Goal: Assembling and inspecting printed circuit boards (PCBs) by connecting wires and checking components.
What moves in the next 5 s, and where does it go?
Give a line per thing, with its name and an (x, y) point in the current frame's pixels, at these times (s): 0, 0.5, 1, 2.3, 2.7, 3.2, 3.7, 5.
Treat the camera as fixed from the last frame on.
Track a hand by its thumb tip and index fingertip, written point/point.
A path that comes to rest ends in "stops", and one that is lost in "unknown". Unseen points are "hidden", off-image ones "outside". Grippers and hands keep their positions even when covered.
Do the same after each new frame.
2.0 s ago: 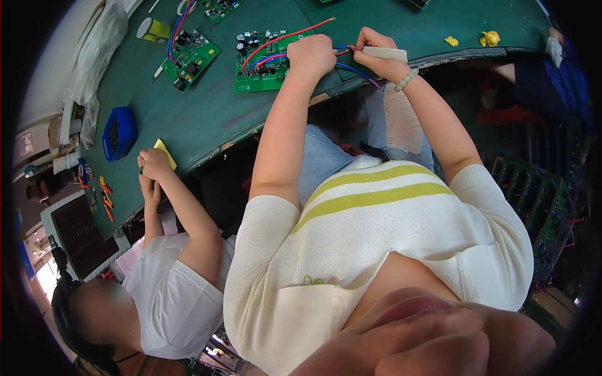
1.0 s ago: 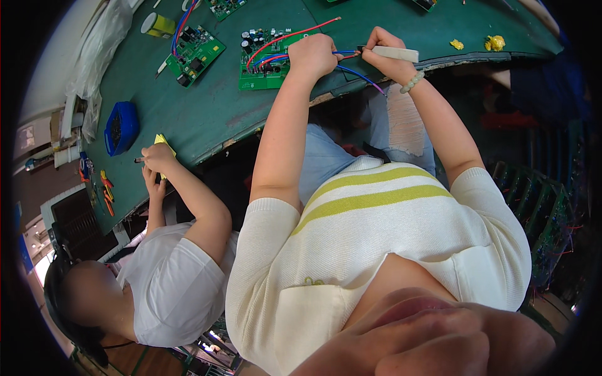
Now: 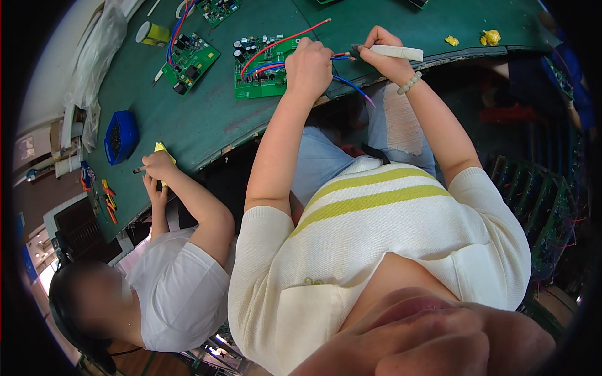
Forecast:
blade with white handle: (391, 52) (384, 53) (383, 54) (377, 60) (378, 59) (388, 46) (387, 49) (373, 50)
left hand: (329, 61)/(330, 58) (330, 70)/(334, 66) (331, 69)/(334, 65) (329, 64)/(330, 59) (325, 65)/(328, 59) (332, 63)/(331, 53) (329, 49)/(327, 46) (330, 53)/(329, 52)
right hand: (360, 49)/(370, 48) (357, 55)/(365, 53) (355, 56)/(362, 52) (351, 60)/(359, 54) (354, 59)/(359, 54) (358, 45)/(367, 44) (357, 46)/(366, 46) (350, 49)/(356, 46)

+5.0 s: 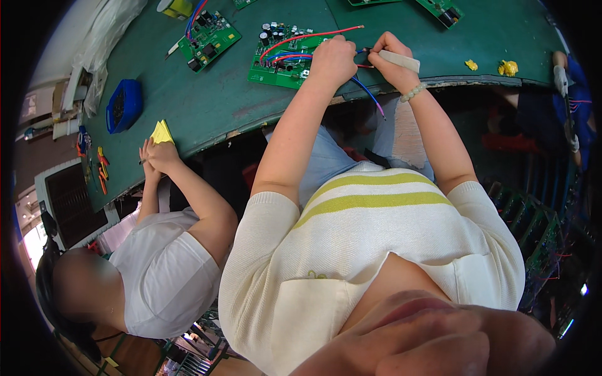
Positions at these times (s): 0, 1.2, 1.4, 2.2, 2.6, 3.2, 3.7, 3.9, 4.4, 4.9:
green circuit board with red and blue wires: (288, 57) (288, 56) (279, 56) (292, 42) (296, 39) (295, 38) (298, 52) (288, 59) stops
blade with white handle: (395, 59) (397, 57) (399, 50) (395, 24) (399, 20) (405, 20) (408, 43) (399, 52) (397, 67) (394, 60)
left hand: (352, 54)/(351, 53) (355, 57)/(357, 57) (351, 57)/(351, 57) (358, 47)/(357, 40) (360, 45)/(359, 39) (363, 44)/(361, 40) (367, 57)/(365, 56) (351, 61)/(349, 60) stops
right hand: (372, 54)/(379, 52) (372, 55)/(379, 53) (370, 49)/(379, 48) (370, 36)/(378, 35) (375, 31)/(383, 30) (377, 31)/(385, 30) (382, 46)/(387, 45) (370, 49)/(377, 48) (375, 61)/(383, 58) (373, 59)/(381, 57)

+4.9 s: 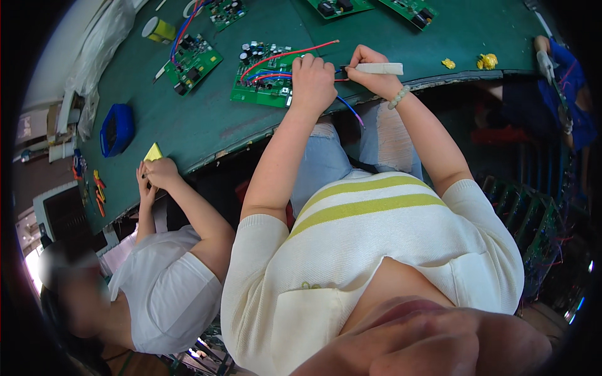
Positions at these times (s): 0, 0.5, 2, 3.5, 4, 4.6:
green circuit board with red and blue wires: (269, 76) (276, 72) (355, 116) (483, 1) stops
green circuit board with red and blue wires: (192, 64) (192, 64) (192, 64) (192, 64) (192, 64) (202, 54)
blade with white handle: (375, 69) (396, 61) (381, 45) (368, 60) (377, 56) (391, 57)
left hand: (330, 75)/(329, 73) (298, 72)/(293, 50) (378, 83)/(379, 63) (310, 70)/(286, 57) (314, 68)/(293, 54) (195, 44)/(165, 45)
right hand: (351, 70)/(359, 67) (365, 49)/(374, 51) (392, 83)/(381, 52) (457, 1)/outside (363, 52)/(373, 50) (386, 60)/(398, 44)

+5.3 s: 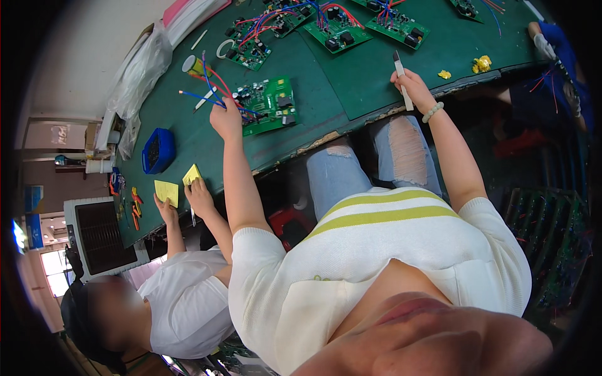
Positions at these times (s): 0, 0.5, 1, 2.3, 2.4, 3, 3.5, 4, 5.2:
green circuit board with red and blue wires: (266, 105) (329, 96) (355, 102) (362, 106) (361, 105) (363, 105) (364, 105) (366, 105) (358, 97)
blade with white handle: (403, 81) (406, 95) (396, 89) (401, 95) (401, 96) (399, 103) (404, 112) hidden (386, 115)
left hand: (228, 95)/(232, 105) (273, 69)/(284, 76) (328, 72)/(302, 67) (347, 102)/(330, 78) (346, 102)/(329, 78) (346, 102)/(333, 79) (347, 100)/(334, 79) stops
right hand: (398, 78)/(394, 82) (404, 79)/(389, 81) (399, 95)/(398, 91) (407, 92)/(399, 84) (425, 85)/(419, 75) (402, 106)/(401, 94) (397, 116)/(393, 100) (394, 111)/(385, 101) (386, 117)/(398, 123)

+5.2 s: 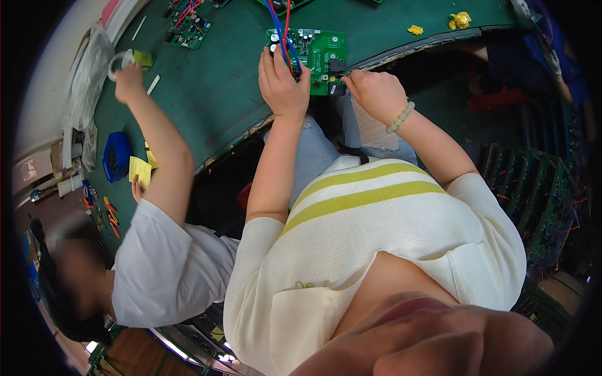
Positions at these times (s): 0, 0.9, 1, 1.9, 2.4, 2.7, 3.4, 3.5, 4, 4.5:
green circuit board with red and blue wires: (311, 62) hidden hidden (307, 62) (309, 61) (305, 61) (263, 61) (261, 66) (295, 67) (295, 70)
blade with white handle: (346, 78) (343, 80) (343, 81) (405, 45) (432, 32) (437, 38) (428, 62) (419, 64) (350, 62) (337, 56)
right hand: (346, 82)/(361, 87) (344, 81)/(360, 84) (343, 83)/(360, 86) (380, 36)/(396, 58) (419, 29)/(438, 46) (426, 36)/(434, 52) (415, 46)/(421, 61) (403, 47)/(410, 61) (347, 65)/(345, 52) (339, 60)/(338, 49)

